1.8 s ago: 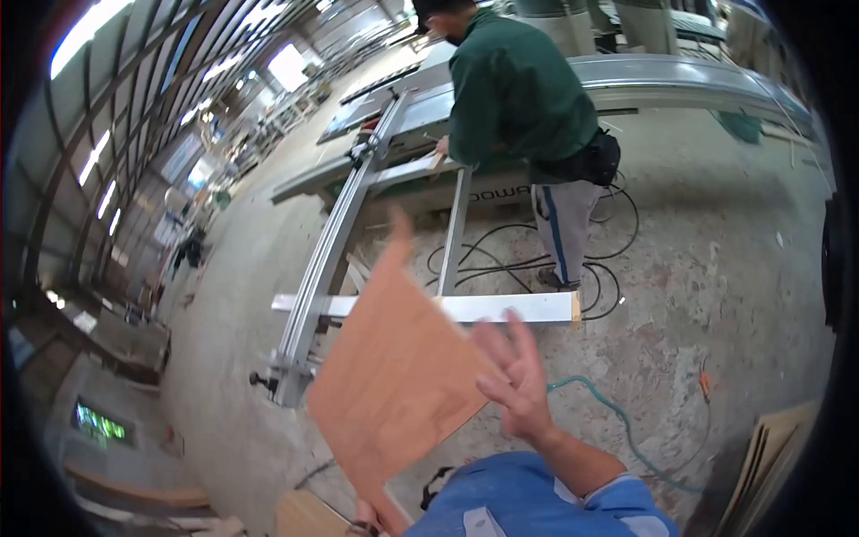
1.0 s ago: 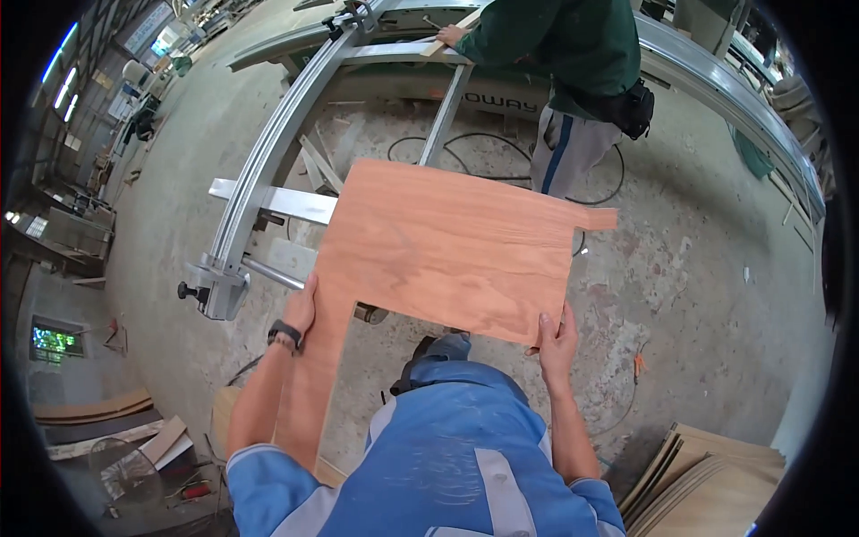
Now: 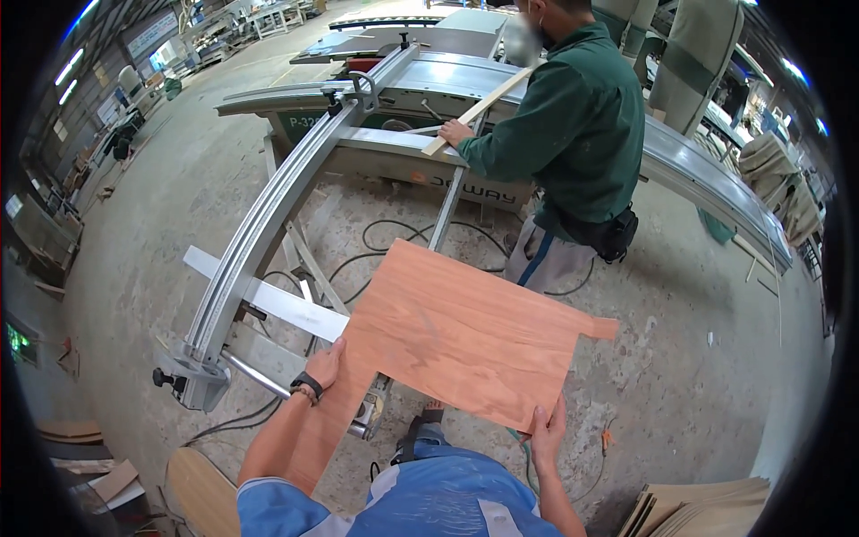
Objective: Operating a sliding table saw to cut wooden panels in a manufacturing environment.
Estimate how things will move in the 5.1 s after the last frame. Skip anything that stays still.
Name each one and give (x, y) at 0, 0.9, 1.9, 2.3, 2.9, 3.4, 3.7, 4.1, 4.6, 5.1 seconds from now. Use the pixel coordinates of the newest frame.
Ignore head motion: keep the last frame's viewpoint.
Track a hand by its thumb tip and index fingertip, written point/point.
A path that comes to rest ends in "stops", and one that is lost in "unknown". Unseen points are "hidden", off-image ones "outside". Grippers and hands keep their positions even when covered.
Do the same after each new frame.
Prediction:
L-shaped reddish plywood panel: (463, 333) (465, 327) (472, 333) (473, 330) (481, 320) (461, 372) (396, 399) (390, 350) (463, 305) (491, 281)
left hand: (340, 339)/(336, 358) (360, 414)/(330, 371) (359, 413)/(331, 378) (361, 410)/(331, 376) (355, 367)/(333, 364) (310, 428)/(303, 439) (272, 459)/(272, 471) (256, 425)/(255, 438) (302, 347)/(299, 363) (343, 309)/(334, 326)
right hand: (543, 411)/(559, 392) (542, 407)/(559, 391) (547, 408)/(566, 392) (552, 408)/(569, 389) (564, 405)/(582, 388) (549, 468)/(550, 460) (508, 487)/(512, 477) (501, 455)/(503, 448) (547, 399)/(544, 397) (562, 362)/(563, 362)

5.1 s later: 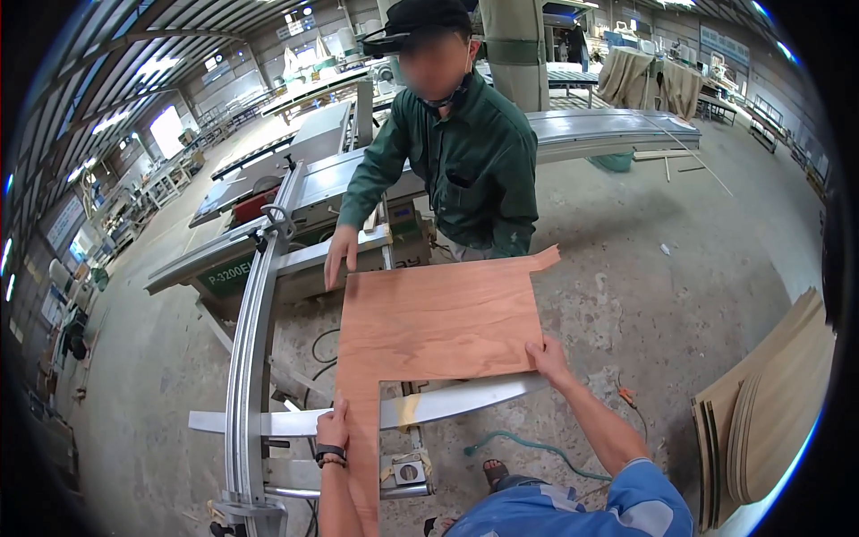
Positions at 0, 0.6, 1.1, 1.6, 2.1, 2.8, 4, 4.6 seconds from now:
L-shaped reddish plywood panel: (440, 322) (459, 293) (468, 244) (246, 260) stops
left hand: (343, 401)/(343, 420) (356, 376)/(352, 393) (337, 419)/(317, 409) (403, 439)/(382, 414) (402, 465)/(392, 450) (393, 479)/(395, 466) (384, 485)/(398, 477) (396, 485)/(401, 477)
right hand: (528, 344)/(530, 344) (546, 322)/(545, 320) (546, 332)/(534, 332) (518, 358)/(519, 349) stops

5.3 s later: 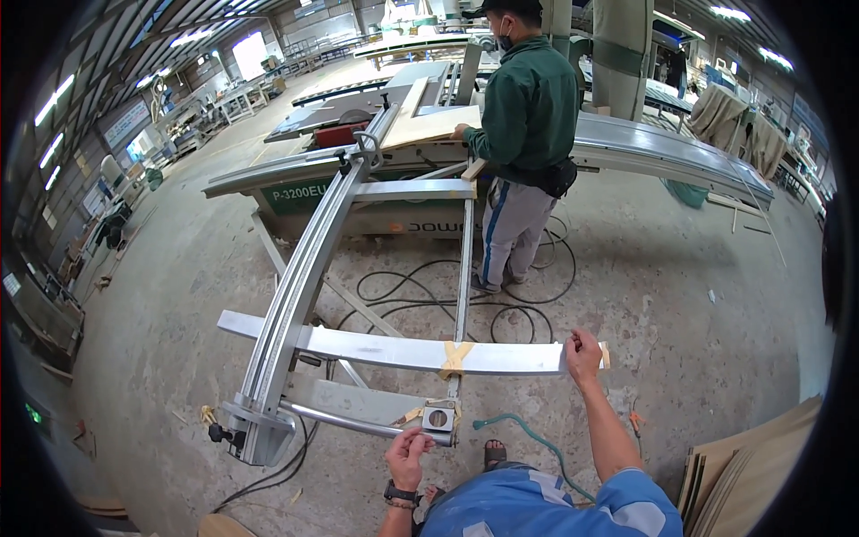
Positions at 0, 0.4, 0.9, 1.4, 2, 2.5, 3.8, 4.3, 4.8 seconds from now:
left hand: (418, 438)/(420, 429) (423, 438)/(426, 431) (423, 437)/(427, 430) (425, 442)/(428, 432) (425, 445)/(428, 436) (445, 454)/(444, 442) stops

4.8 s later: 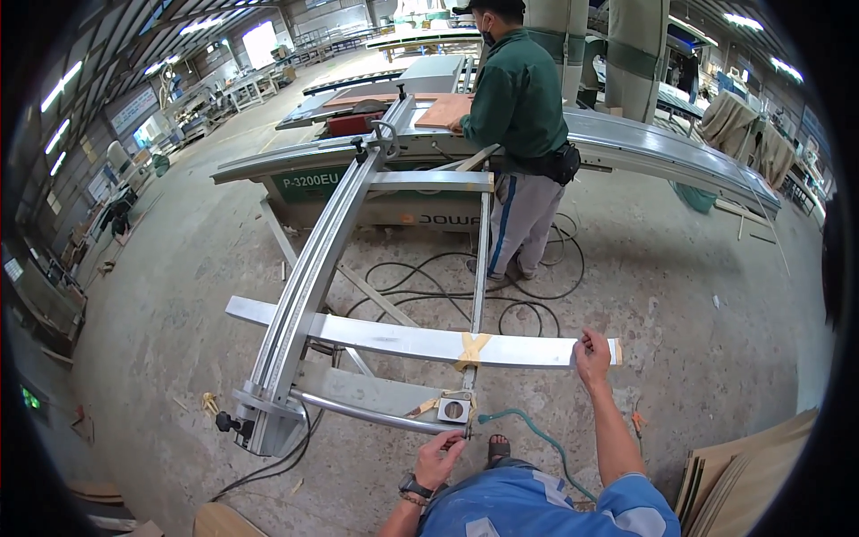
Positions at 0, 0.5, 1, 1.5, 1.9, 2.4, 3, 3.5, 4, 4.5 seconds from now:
right hand: (581, 345)/(586, 332) (581, 346)/(585, 333) (580, 346)/(585, 332) (579, 342)/(583, 331) (577, 337)/(581, 330) (578, 338)/(581, 330) (578, 338)/(581, 331) (575, 339)/(579, 332) (572, 337)/(577, 328) (567, 382)/(571, 374)

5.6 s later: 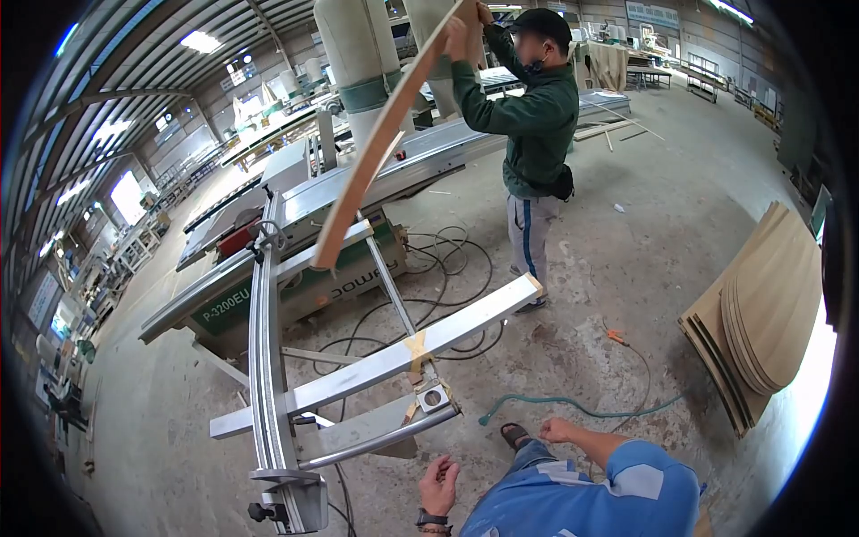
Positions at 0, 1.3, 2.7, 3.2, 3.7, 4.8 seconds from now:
left hand: (457, 467)/(449, 457) (474, 453)/(467, 443) (464, 473)/(457, 463) (466, 472)/(458, 462) (478, 471)/(472, 461) (475, 474)/(468, 463)
right hand: (538, 436)/(542, 435) (560, 434)/(561, 435) (553, 444)/(554, 444) stops

